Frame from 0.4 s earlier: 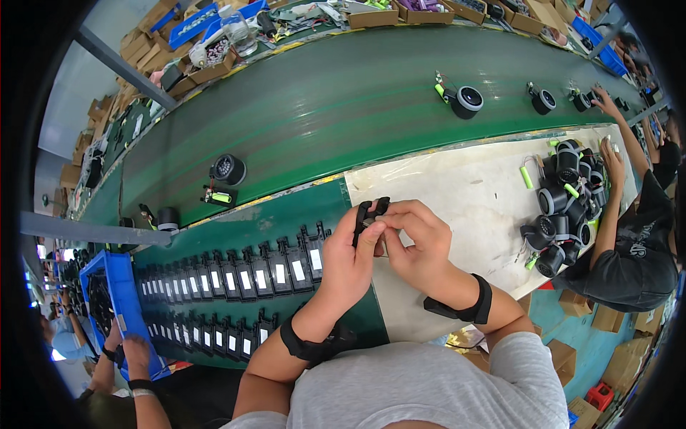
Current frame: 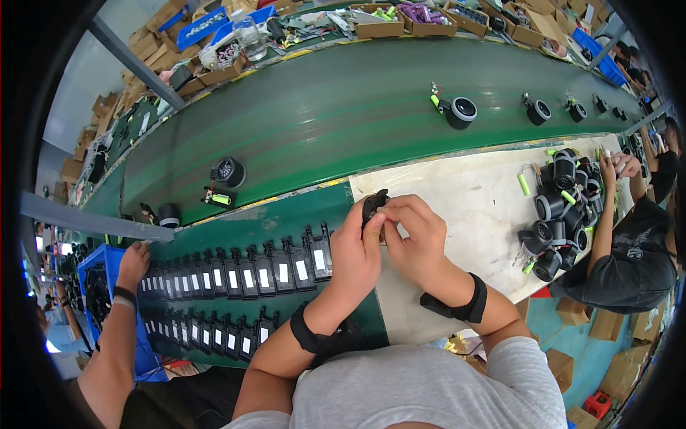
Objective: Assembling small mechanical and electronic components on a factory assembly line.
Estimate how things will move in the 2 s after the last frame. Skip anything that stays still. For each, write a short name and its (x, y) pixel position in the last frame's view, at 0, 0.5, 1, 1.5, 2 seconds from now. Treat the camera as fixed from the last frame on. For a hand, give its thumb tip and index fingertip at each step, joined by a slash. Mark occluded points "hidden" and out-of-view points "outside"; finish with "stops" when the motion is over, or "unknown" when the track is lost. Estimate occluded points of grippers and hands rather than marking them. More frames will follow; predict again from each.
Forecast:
round speaker assembly with black bracket and green battery: (375, 210) (314, 152) (274, 191) stops
round black speaker with wired green battery: (460, 112) (449, 107) (407, 265) (420, 343) (403, 257)
left hand: (380, 213)/(378, 200) (308, 131)/(276, 124) (377, 247)/(373, 232) (358, 333)/(358, 319) (353, 255)/(342, 246)
right hand: (387, 214)/(386, 209) (444, 117)/(449, 96) (412, 275)/(395, 228) (412, 299)/(413, 276) (395, 237)/(397, 215)

